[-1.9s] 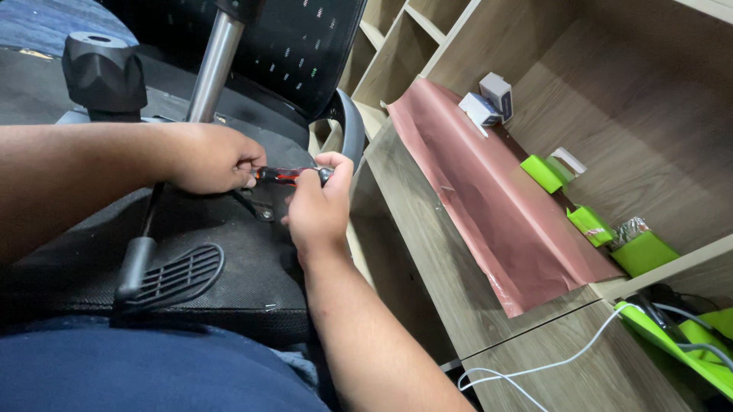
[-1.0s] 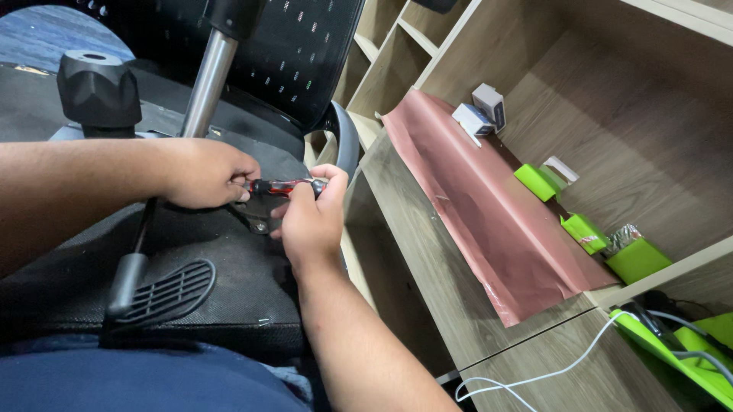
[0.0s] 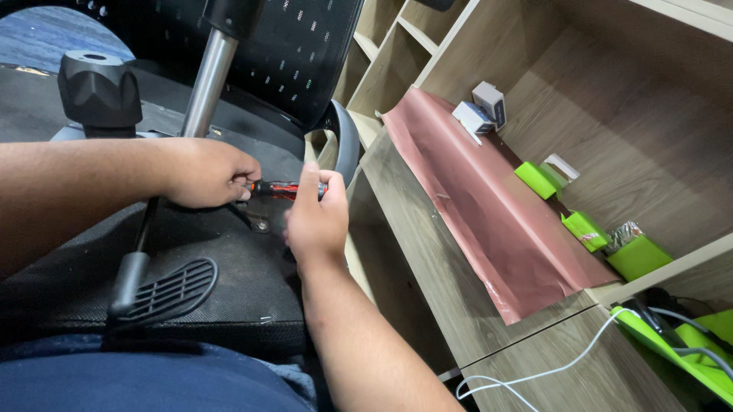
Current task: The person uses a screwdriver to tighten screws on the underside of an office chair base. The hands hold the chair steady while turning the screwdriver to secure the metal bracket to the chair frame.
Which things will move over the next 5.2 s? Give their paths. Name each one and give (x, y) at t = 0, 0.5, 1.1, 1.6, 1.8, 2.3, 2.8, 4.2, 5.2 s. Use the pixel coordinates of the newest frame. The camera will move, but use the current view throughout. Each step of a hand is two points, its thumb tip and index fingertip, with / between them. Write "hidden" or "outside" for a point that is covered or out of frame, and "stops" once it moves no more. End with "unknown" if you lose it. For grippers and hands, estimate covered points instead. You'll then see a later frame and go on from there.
right hand: (309, 174)/(303, 189) (311, 163)/(299, 180) (316, 166)/(304, 180) (302, 162)/(303, 173) (298, 179)/(306, 165) (297, 182)/(307, 173) (309, 170)/(304, 181) (300, 166)/(305, 170) (300, 185)/(306, 172)

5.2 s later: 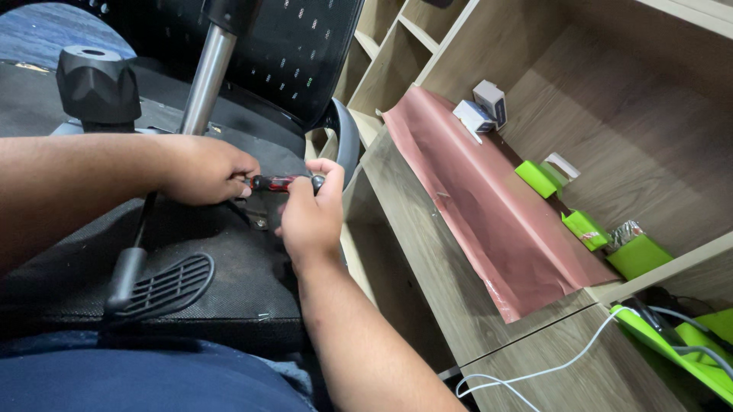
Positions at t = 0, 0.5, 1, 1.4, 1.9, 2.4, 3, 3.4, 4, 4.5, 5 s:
right hand: (300, 182)/(306, 169) (310, 170)/(302, 179) (307, 172)/(300, 176) (311, 170)/(305, 174) (304, 184)/(309, 174) (308, 172)/(305, 182) (306, 160)/(307, 166) (310, 165)/(309, 170) (301, 183)/(309, 176) (307, 182)/(306, 172) (301, 175)/(305, 174)

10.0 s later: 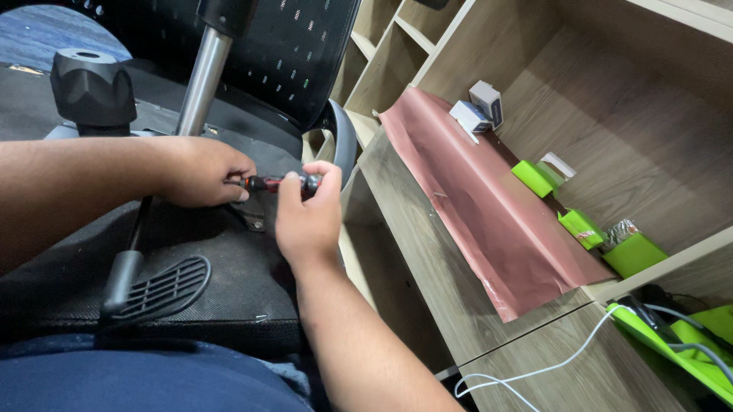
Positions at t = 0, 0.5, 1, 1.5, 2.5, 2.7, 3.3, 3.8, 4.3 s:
right hand: (292, 170)/(307, 164) (283, 177)/(302, 162) (283, 180)/(298, 166) (300, 175)/(298, 180) (303, 176)/(307, 168) (305, 168)/(298, 182) (304, 181)/(306, 172) (306, 178)/(301, 180) (304, 163)/(299, 174)

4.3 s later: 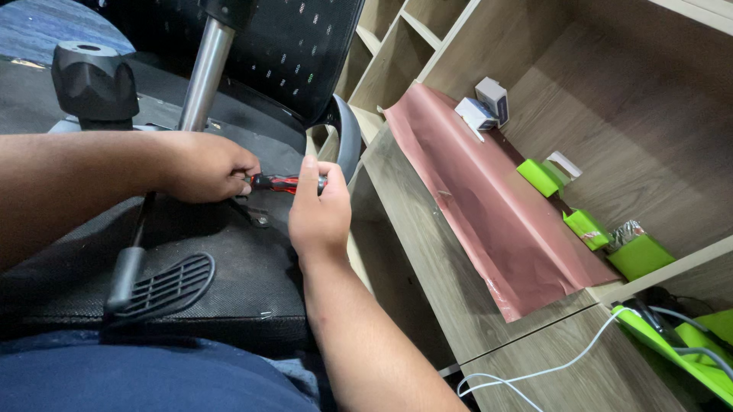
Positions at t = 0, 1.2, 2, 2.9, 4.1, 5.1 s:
right hand: (309, 159)/(303, 170) (315, 164)/(302, 176) (304, 174)/(302, 179) (313, 163)/(302, 172) (306, 176)/(305, 181) (312, 168)/(306, 169)

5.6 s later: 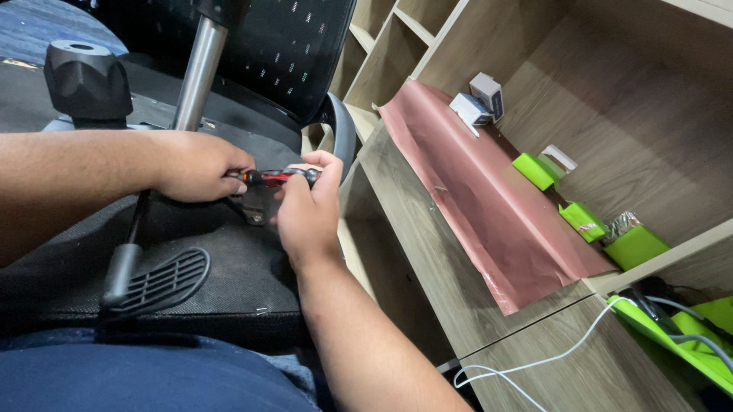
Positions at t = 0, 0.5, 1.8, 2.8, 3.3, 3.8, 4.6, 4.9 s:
right hand: (296, 176)/(304, 157) (290, 177)/(304, 167) (303, 157)/(295, 165) (294, 181)/(309, 163) (291, 169)/(303, 161) (300, 154)/(295, 161) (304, 163)/(294, 162) (301, 169)/(306, 159)

